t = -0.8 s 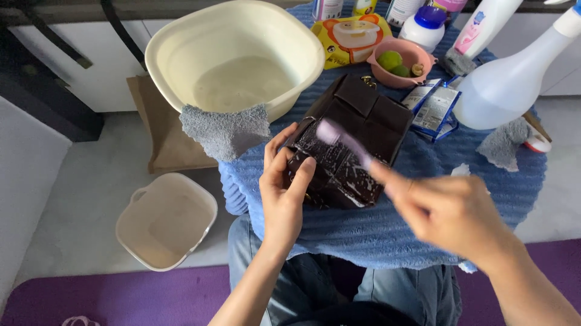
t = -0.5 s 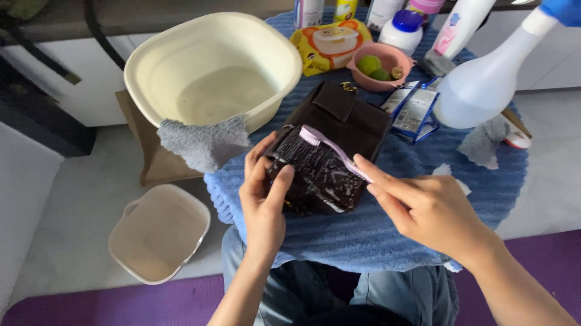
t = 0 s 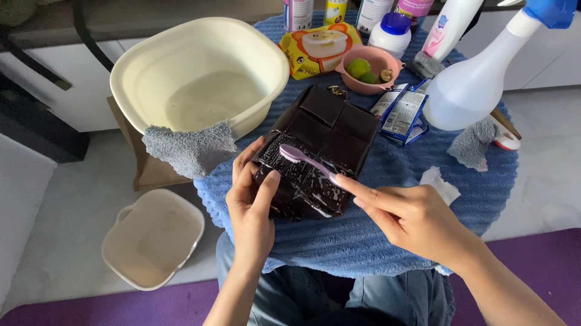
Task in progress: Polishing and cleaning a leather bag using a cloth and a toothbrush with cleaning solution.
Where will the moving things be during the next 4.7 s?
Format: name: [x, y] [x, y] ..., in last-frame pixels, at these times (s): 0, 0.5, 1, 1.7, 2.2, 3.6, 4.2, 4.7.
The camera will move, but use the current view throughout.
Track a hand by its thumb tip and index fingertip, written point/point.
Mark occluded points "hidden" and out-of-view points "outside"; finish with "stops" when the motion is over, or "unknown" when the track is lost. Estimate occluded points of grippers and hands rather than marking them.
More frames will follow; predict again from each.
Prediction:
light purple toothbrush: [317, 166] [328, 159] [327, 155] [343, 184] [354, 180] [359, 208] [350, 179] [333, 199]
right hand: [366, 203]/[343, 175] [369, 204]/[348, 176] [367, 199]/[346, 174] [391, 228]/[369, 199] [394, 227]/[375, 203] [411, 244]/[396, 227] [394, 222]/[376, 201] [384, 237]/[363, 214]

